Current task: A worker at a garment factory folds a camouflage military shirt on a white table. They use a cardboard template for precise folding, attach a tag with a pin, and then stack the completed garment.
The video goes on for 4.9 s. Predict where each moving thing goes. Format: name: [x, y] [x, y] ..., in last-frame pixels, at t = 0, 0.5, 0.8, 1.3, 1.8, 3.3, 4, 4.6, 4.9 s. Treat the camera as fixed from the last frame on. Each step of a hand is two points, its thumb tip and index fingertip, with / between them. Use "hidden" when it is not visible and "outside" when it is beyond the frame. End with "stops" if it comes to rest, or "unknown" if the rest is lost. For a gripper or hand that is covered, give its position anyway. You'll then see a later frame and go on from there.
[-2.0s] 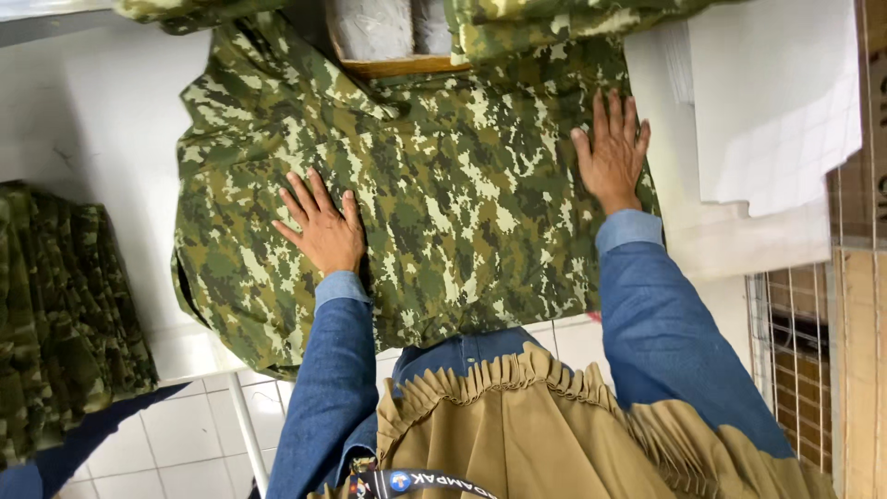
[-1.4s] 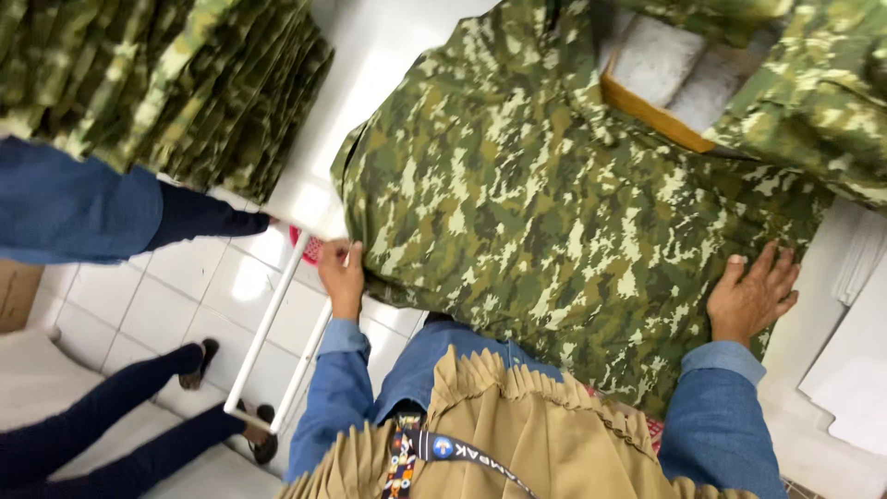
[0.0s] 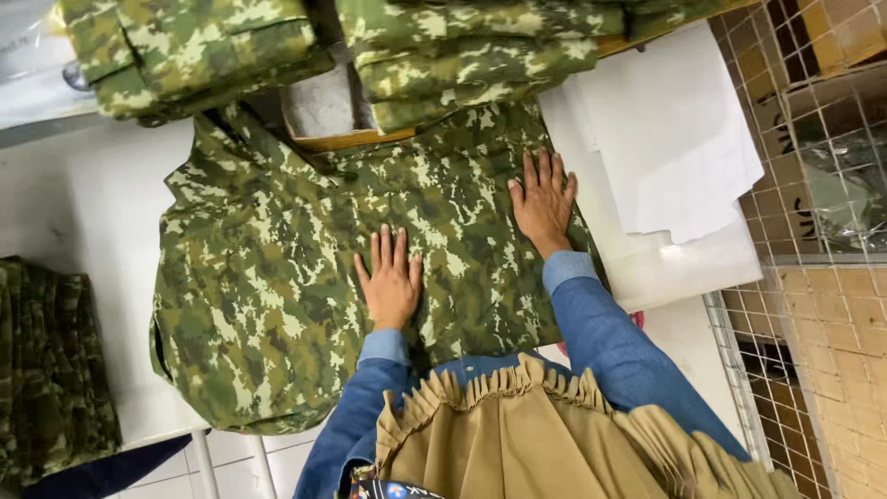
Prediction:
white cardboard template: [668, 132] [668, 132] [666, 118] [582, 188] [466, 269] [267, 297] [264, 312] [255, 312] [252, 314]
left hand: [418, 260]/[405, 234] [421, 261]/[405, 234] [427, 255]/[405, 230] [547, 278]/[546, 263] [319, 334]/[336, 329] [166, 364]/[147, 352] [192, 346]/[156, 332] [267, 321]/[239, 300] [267, 319]/[236, 299]
right hand: [513, 182]/[529, 155] [601, 175]/[630, 141] [621, 158]/[623, 164] [549, 186]/[568, 128] [529, 234]/[532, 223] [313, 273]/[314, 266] [339, 304]/[350, 304] [342, 315]/[340, 298] [341, 316]/[338, 293]

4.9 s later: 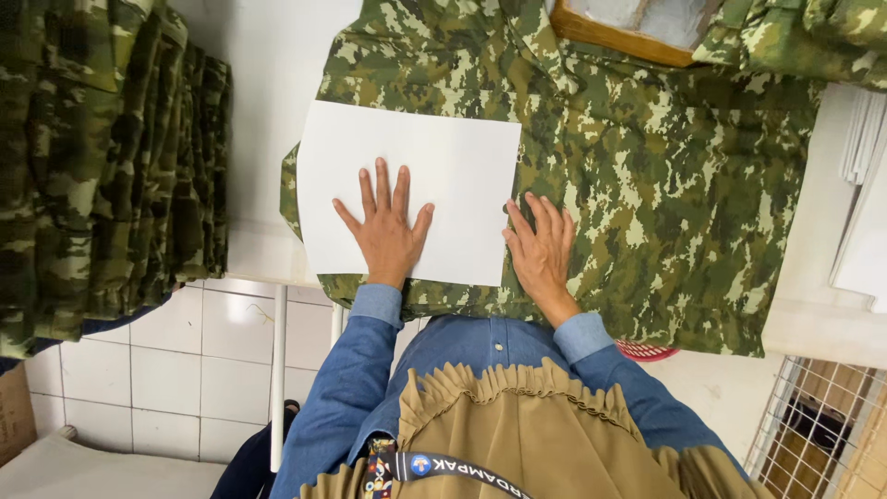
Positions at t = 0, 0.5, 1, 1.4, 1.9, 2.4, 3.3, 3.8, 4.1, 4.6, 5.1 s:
camouflage military shirt: [554, 173] [554, 173] [554, 173] [550, 202] [555, 199] [551, 232] [577, 233] [590, 233] [601, 220] [575, 227] [574, 222]
left hand: [433, 209]/[405, 172] [434, 208]/[408, 173] [433, 204]/[407, 168] [434, 208]/[408, 172] [424, 206]/[408, 178] [378, 212]/[382, 203] [462, 183]/[443, 150] [513, 181]/[489, 139] [490, 190]/[505, 164] [486, 199]/[481, 197] [495, 193]/[490, 196]
right hand: [507, 236]/[511, 210] [515, 216]/[520, 187] [515, 146]/[496, 135] [551, 96]/[551, 65] [439, 222]/[452, 155] [448, 269]/[455, 274] [455, 283]/[443, 260] [738, 78]/[733, 103] [776, 187]/[771, 199] [637, 209]/[643, 190] [585, 203]/[579, 219]

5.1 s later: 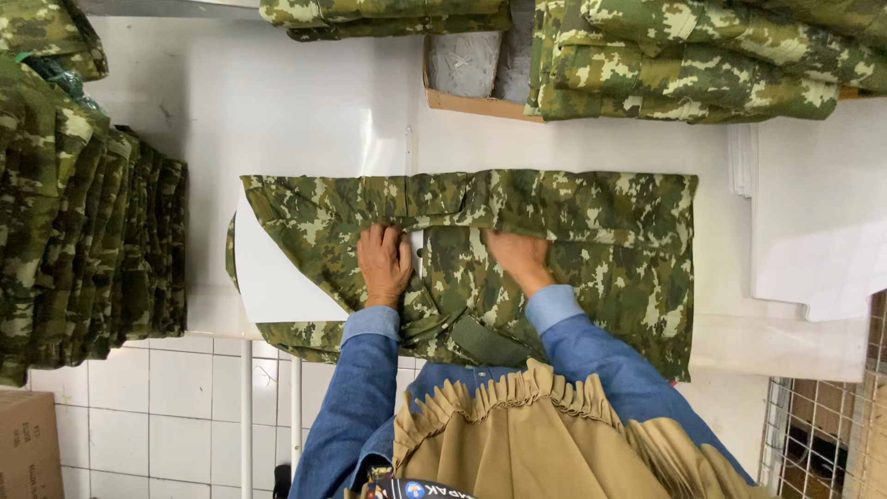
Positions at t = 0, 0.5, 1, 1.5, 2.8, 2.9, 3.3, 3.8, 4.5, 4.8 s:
camouflage military shirt: [464, 263] [473, 262] [482, 263] [503, 239] [466, 302] [458, 315] [475, 303] [489, 267] [475, 279] [476, 271]
left hand: [403, 245]/[399, 247] [407, 241]/[397, 257] [427, 227]/[417, 243] [397, 236]/[395, 231] [370, 298]/[367, 259] [358, 292]/[365, 266] [341, 285]/[347, 285] [346, 266]/[337, 280] [350, 266]/[338, 268] [339, 276]/[343, 272]
right hand: [490, 246]/[497, 261] [574, 230]/[587, 197] [589, 185]/[619, 155] [405, 221]/[397, 185] [515, 423]/[561, 385] [534, 434]/[603, 419] [581, 290]/[679, 266] [590, 245]/[621, 219] [454, 240]/[464, 201] [518, 281]/[535, 262]

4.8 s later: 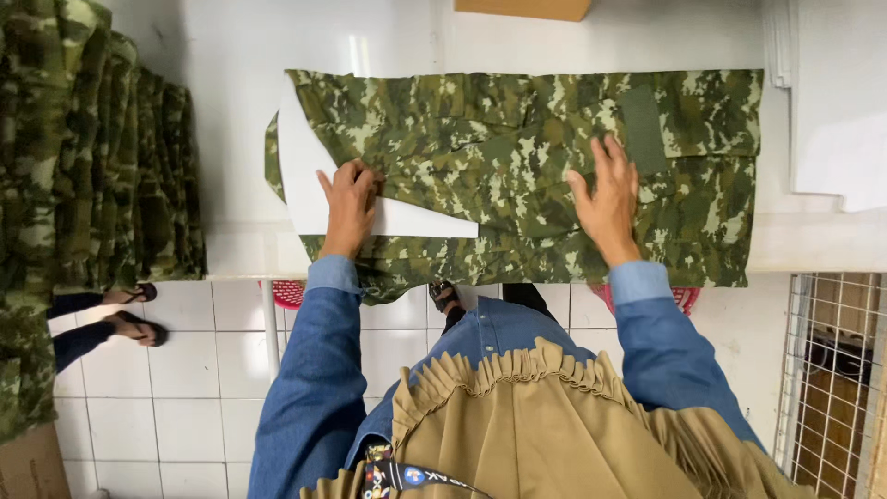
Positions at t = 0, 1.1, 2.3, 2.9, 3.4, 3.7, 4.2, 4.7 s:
camouflage military shirt: [520, 180] [495, 178] [517, 141] [524, 150] [531, 165] [539, 158] stops
left hand: [374, 194]/[379, 188] [348, 205]/[359, 183] [405, 197]/[411, 176] [457, 187]/[453, 161] [464, 190]/[471, 157] [473, 199]/[482, 187] [466, 177]/[465, 167] [460, 194]/[463, 177]
right hand: [567, 184]/[583, 163] [491, 69]/[459, 85] [476, 194]/[495, 187] [485, 183]/[476, 180] [849, 339]/[849, 349] [667, 279]/[702, 250] [745, 139]/[751, 126] [743, 143]/[752, 152]

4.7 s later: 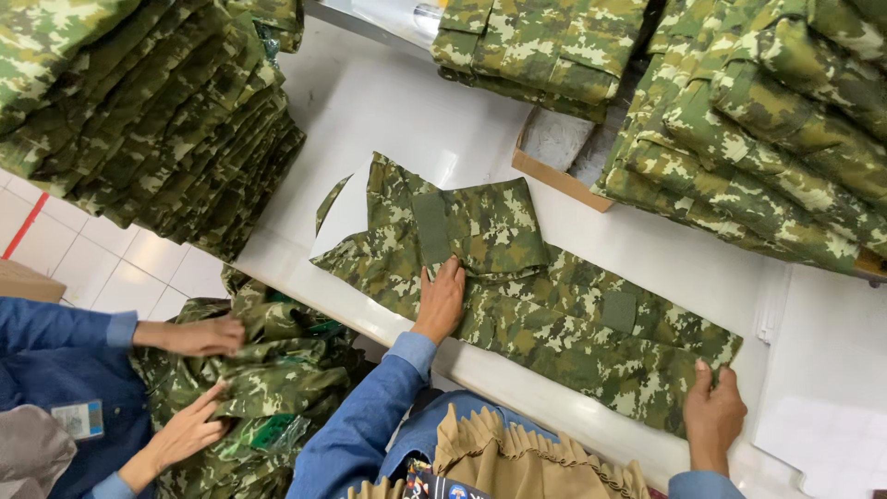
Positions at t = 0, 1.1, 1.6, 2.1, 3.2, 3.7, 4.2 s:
camouflage military shirt: [527, 298] [518, 289] [506, 305] [472, 251] [479, 266] [503, 264] [518, 269]
left hand: [453, 295]/[461, 283] [457, 289]/[452, 258] [459, 287]/[451, 255] [460, 293]/[451, 257] [353, 254]/[349, 242] [358, 238]/[359, 225] [377, 228]/[372, 238]
right hand: [704, 364]/[716, 378] [691, 360]/[716, 354] [478, 264]/[474, 243] [404, 222]/[383, 208] [392, 229]/[404, 230] [387, 221]/[395, 226] [387, 219]/[395, 225]

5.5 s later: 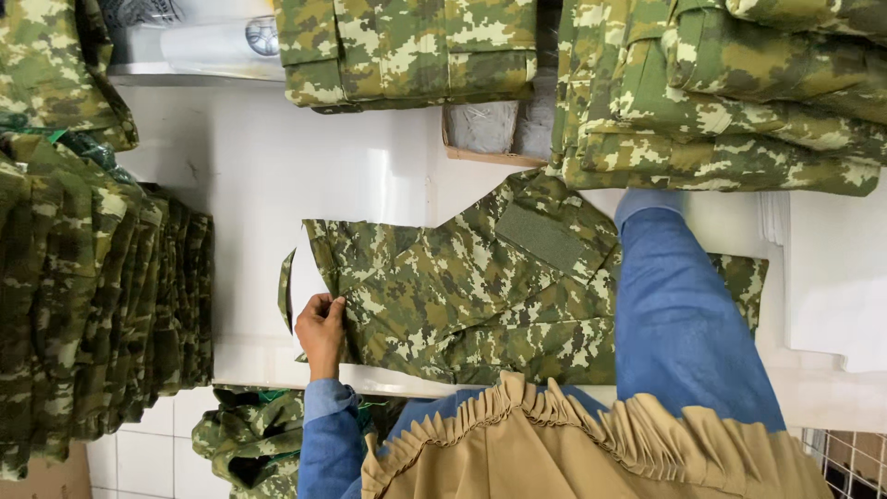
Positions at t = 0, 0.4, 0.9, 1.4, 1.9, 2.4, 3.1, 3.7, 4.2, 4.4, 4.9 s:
camouflage military shirt: [520, 298] [524, 289] [531, 276] [507, 247] [500, 278] [516, 285] [492, 240] [480, 235] [516, 259] [516, 259] [499, 272]
white cardboard template: [306, 274] [306, 274] [306, 274] [306, 274] [306, 274] [306, 274] [301, 325] [314, 264] [300, 287] stops
small clear plastic clip: hidden hidden hidden [344, 303] [325, 303] [336, 301] [317, 320] [303, 335] [335, 300] stops
left hand: [342, 304]/[339, 306] [344, 300]/[340, 302] [346, 304]/[341, 313] [348, 311]/[342, 305] [344, 312]/[337, 309] [343, 313]/[334, 310] [306, 373]/[302, 361] [309, 353]/[308, 353] [365, 341]/[347, 312] [437, 366]/[438, 337] [453, 339]/[448, 328]
right hand: [625, 222]/[635, 233] [683, 157]/[666, 156] [652, 151]/[661, 136] [346, 312]/[351, 300] [327, 307]/[326, 306] [330, 299]/[328, 305] [279, 320]/[278, 322] [299, 344]/[300, 342] [473, 306]/[470, 270] [494, 339]/[494, 307] [513, 329]/[525, 324]

